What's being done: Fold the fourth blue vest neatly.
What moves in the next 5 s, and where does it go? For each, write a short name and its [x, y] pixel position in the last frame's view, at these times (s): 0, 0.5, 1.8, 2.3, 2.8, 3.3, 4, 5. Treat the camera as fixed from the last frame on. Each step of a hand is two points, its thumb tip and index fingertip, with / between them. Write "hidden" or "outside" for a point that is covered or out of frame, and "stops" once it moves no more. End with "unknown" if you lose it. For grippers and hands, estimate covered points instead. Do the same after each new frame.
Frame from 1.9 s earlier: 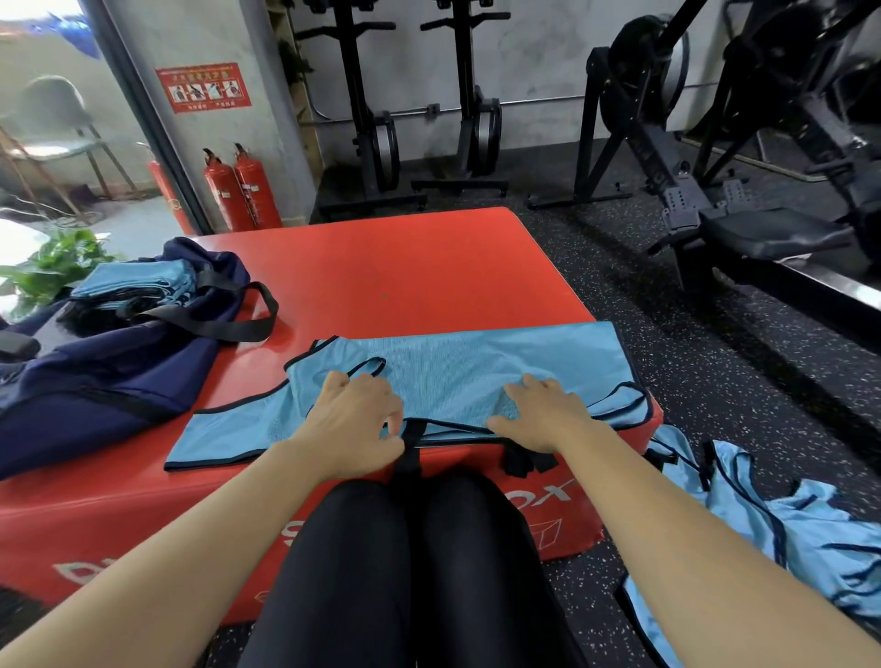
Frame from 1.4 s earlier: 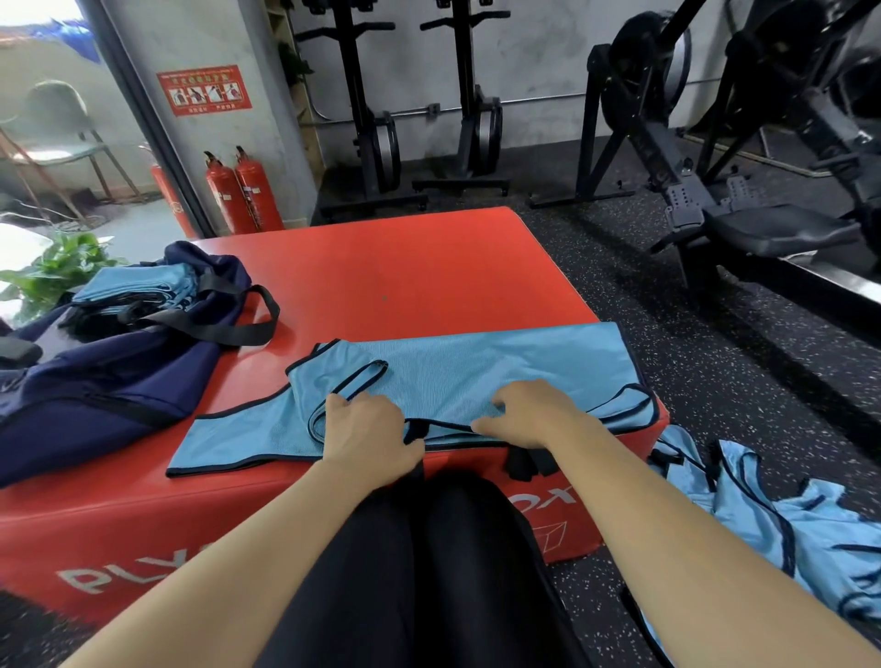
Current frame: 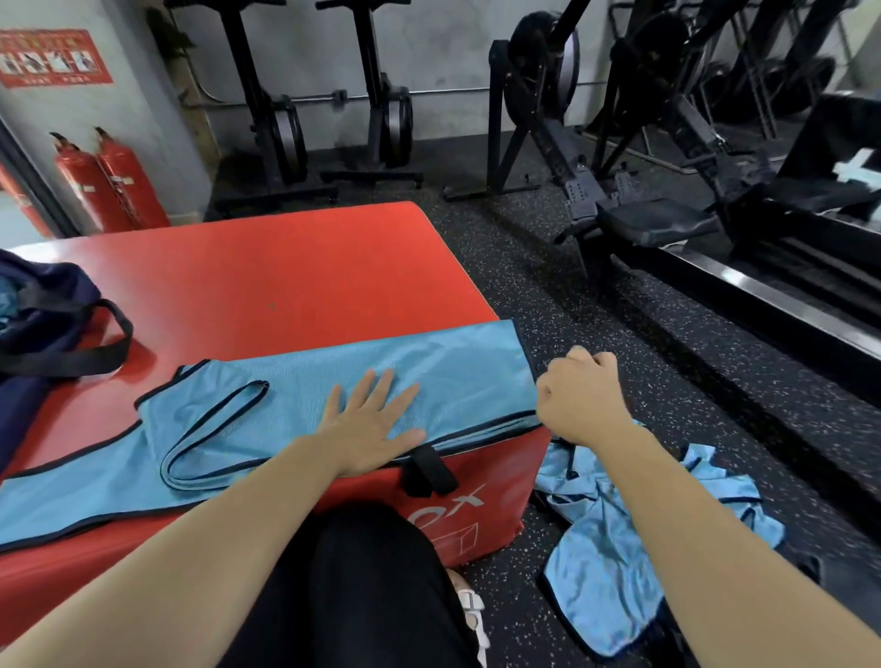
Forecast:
light blue vest with black trim: [310, 406] [304, 403] [322, 395] [340, 370] [362, 379] [313, 391] stops
left hand: [424, 434]/[416, 383] [401, 412]/[390, 360] [407, 431]/[389, 355] [425, 399]/[402, 333] [384, 400]/[353, 349] [243, 430]/[197, 395] [85, 443]/[56, 477] [89, 475]/[60, 436]
right hand: [551, 385]/[549, 403] [515, 402]/[518, 404] [509, 327]/[509, 317] [458, 313]/[485, 281] [421, 352]/[456, 323] [334, 368]/[366, 333] [174, 452]/[211, 399] [145, 457]/[202, 395]

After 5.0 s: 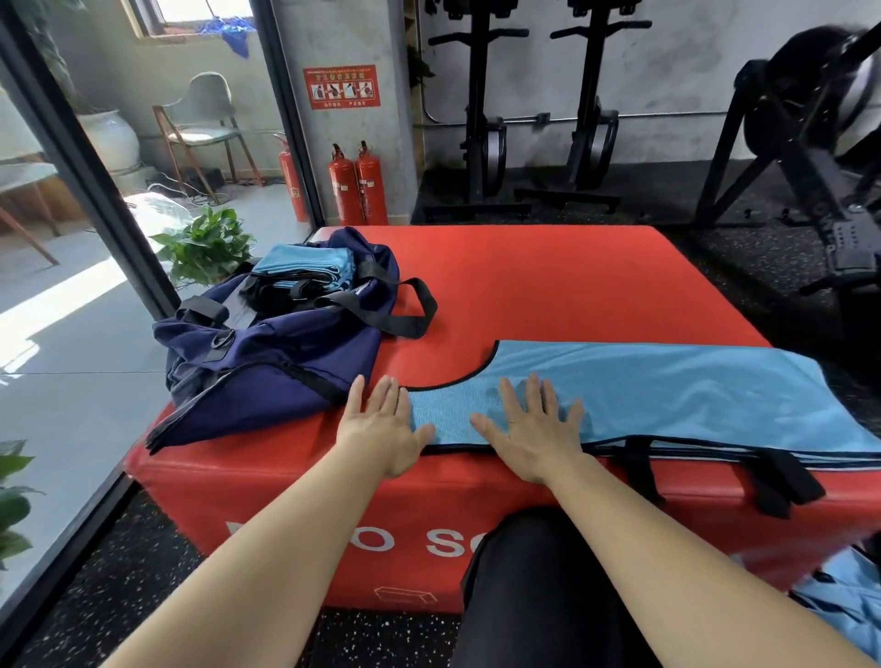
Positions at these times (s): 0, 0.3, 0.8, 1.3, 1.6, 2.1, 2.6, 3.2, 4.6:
light blue vest with black trim: [626, 397] [633, 397] [614, 385] [625, 389] [638, 397] [638, 402] [635, 400] [649, 398] [717, 391]
left hand: [428, 418]/[402, 380] [494, 409]/[485, 368] [492, 429]/[477, 373] [476, 409]/[450, 363] [413, 424]/[403, 400] [384, 432]/[381, 423] [365, 415]/[386, 404] [449, 424]/[415, 347] [564, 356]/[546, 332]
right hand: [474, 416]/[505, 375] [501, 390]/[524, 351] [487, 379]/[504, 342] [539, 413]/[565, 372] [523, 450]/[541, 400] [523, 453]/[540, 402] [497, 454]/[513, 393] [477, 407]/[457, 405] [833, 332]/[831, 344]

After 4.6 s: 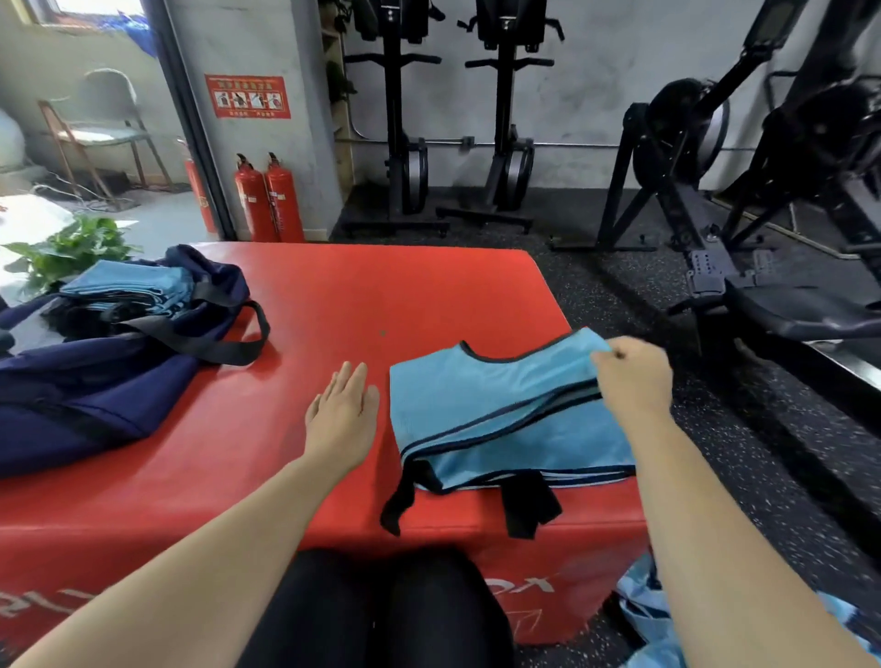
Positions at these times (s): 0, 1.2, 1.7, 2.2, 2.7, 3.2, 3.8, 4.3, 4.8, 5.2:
light blue vest with black trim: [512, 417] [522, 424] [524, 420] [512, 423] [455, 430] [478, 438] [481, 450] [497, 450] [460, 431] [416, 425]
left hand: [368, 386]/[360, 360] [495, 455]/[467, 401] [531, 462]/[504, 398] [511, 468]/[490, 403] [434, 478]/[429, 410] [496, 438]/[480, 382] [505, 400]/[524, 366] [557, 396]/[562, 387] [507, 344]/[521, 347] [374, 369]/[390, 380]
right hand: [604, 360]/[601, 372] [642, 439]/[642, 448] [540, 439]/[549, 399] [519, 445]/[538, 400] [453, 454]/[485, 408] [489, 459]/[517, 413] [577, 466]/[607, 471] [589, 455]/[599, 444] [540, 407]/[557, 389] [421, 431]/[441, 420]

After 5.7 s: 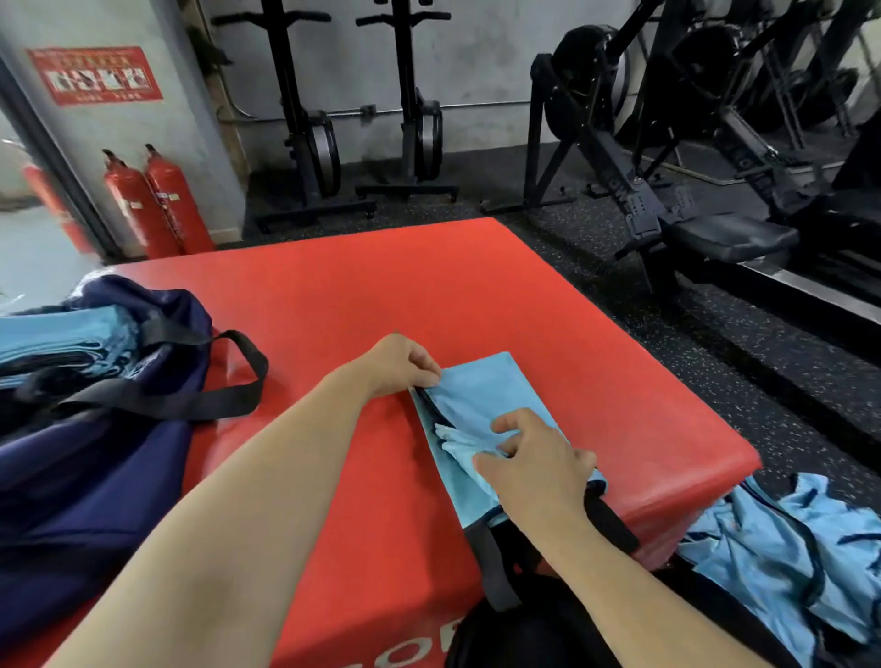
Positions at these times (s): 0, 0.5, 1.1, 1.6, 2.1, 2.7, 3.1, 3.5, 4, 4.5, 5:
light blue vest with black trim: [482, 427] [487, 434] [490, 442] [490, 449] [499, 453] [471, 415] [482, 409] [497, 438] [501, 443] [487, 449] [491, 445]
left hand: [432, 384]/[438, 379] [452, 360]/[460, 362] [513, 488]/[466, 409] [510, 492]/[461, 410] [433, 405]/[411, 401] [420, 362]/[416, 358] [438, 364]/[432, 356] [441, 450]/[452, 440] [452, 405]/[462, 394] [477, 454]/[442, 412] [452, 471]/[430, 477]
right hand: [483, 440]/[492, 415] [520, 417]/[511, 416] [513, 446]/[511, 401] [487, 416]/[486, 368] [507, 377]/[504, 364] [490, 354]/[484, 340] [515, 351]/[509, 339] [554, 419]/[542, 411] [546, 399]/[534, 390] [496, 464]/[491, 414] [556, 448]/[559, 438]

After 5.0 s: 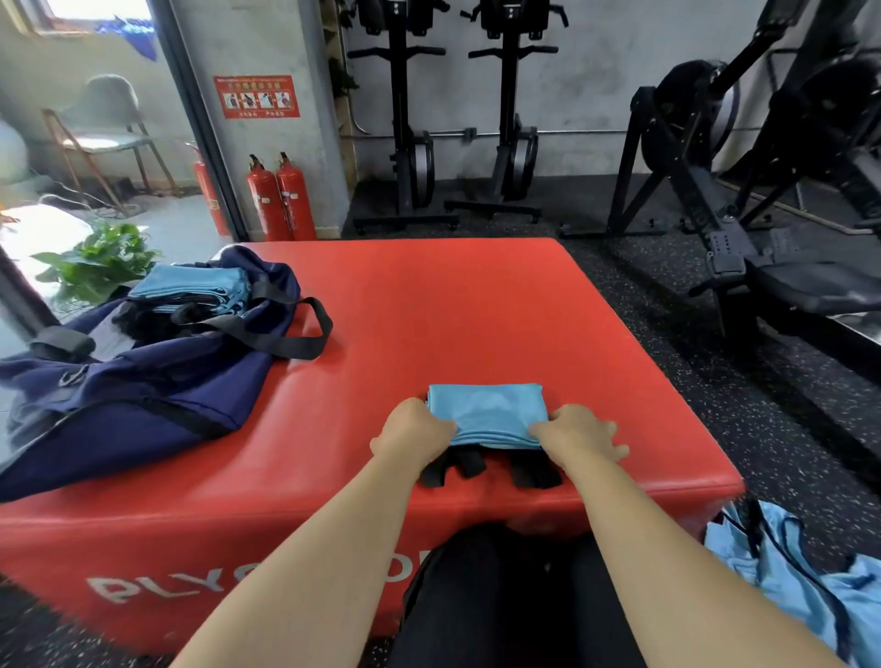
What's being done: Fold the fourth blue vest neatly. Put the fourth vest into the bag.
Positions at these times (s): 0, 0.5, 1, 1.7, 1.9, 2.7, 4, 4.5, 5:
light blue vest with black trim: [487, 417] [464, 392] [292, 338] [185, 258] [194, 266] [217, 276] [197, 277] [197, 277] hidden
left hand: [449, 429]/[432, 431] [427, 404]/[410, 402] [201, 340]/[195, 334] [87, 239]/[100, 229] [109, 250]/[122, 243] [168, 257]/[167, 244] [232, 260]/[228, 235] [569, 378]/[562, 345] [832, 492]/[815, 444]
right hand: [542, 431]/[550, 426] [512, 414]/[523, 409] [320, 334]/[310, 346] [169, 248]/[142, 231] [188, 255]/[164, 252] [187, 264]/[190, 251] [336, 283]/[351, 245] [649, 405]/[679, 367] outside

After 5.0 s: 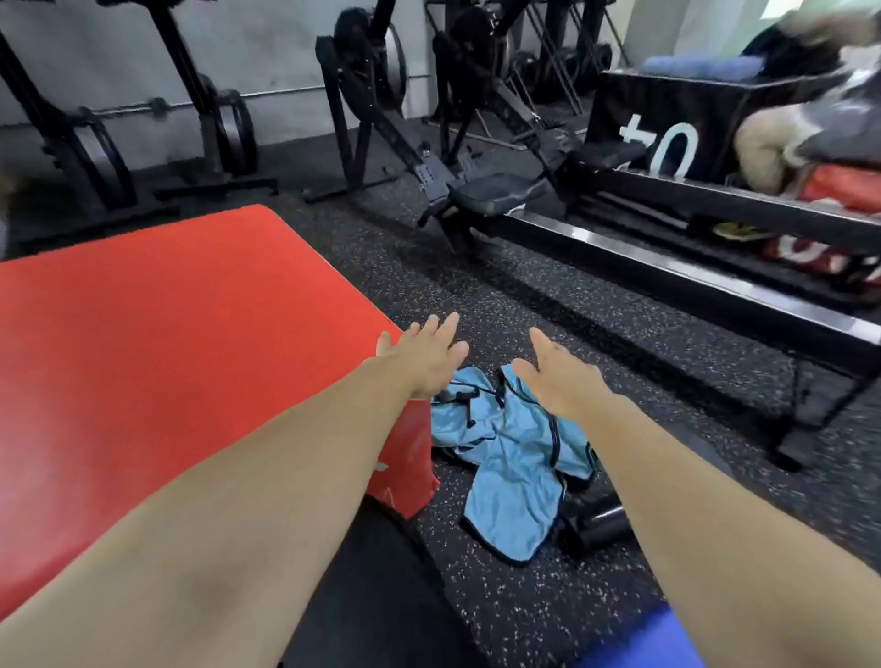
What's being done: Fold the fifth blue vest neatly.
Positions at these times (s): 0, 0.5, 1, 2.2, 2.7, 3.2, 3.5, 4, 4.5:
light blue vest with black trim: [520, 468] [520, 468] [521, 474] [535, 438] [505, 424] [486, 393] [479, 394] [468, 389] [471, 397]
left hand: [461, 341]/[453, 311] [523, 365]/[517, 342] [525, 392]/[524, 374] [528, 358]/[523, 309] [541, 323]/[508, 321] [451, 256]/[446, 272] [451, 246]/[448, 263] [400, 259]/[424, 256] [479, 232]/[465, 254]
right hand: [517, 357]/[533, 326] [584, 385]/[598, 366] [553, 428]/[562, 436] [566, 338]/[553, 328] unknown

